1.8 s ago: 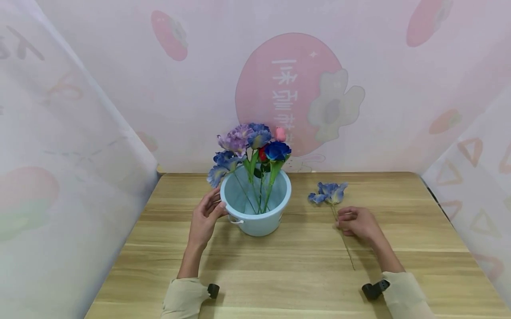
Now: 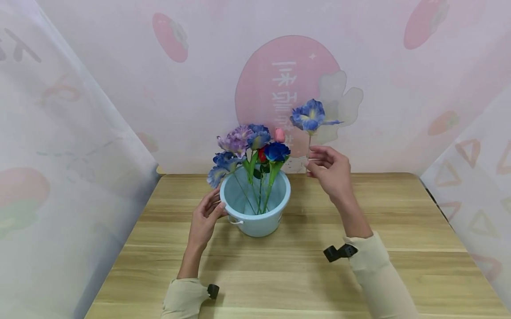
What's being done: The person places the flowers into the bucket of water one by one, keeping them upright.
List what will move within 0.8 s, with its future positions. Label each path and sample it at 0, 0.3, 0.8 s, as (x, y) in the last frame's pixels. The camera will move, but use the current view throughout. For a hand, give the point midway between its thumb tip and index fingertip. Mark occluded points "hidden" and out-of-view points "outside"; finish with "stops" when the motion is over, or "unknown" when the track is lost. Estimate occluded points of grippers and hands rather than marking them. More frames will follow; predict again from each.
blue iris flower with thin stem: (310, 121) (299, 111) (275, 114)
right hand: (298, 156) (284, 146) (261, 148)

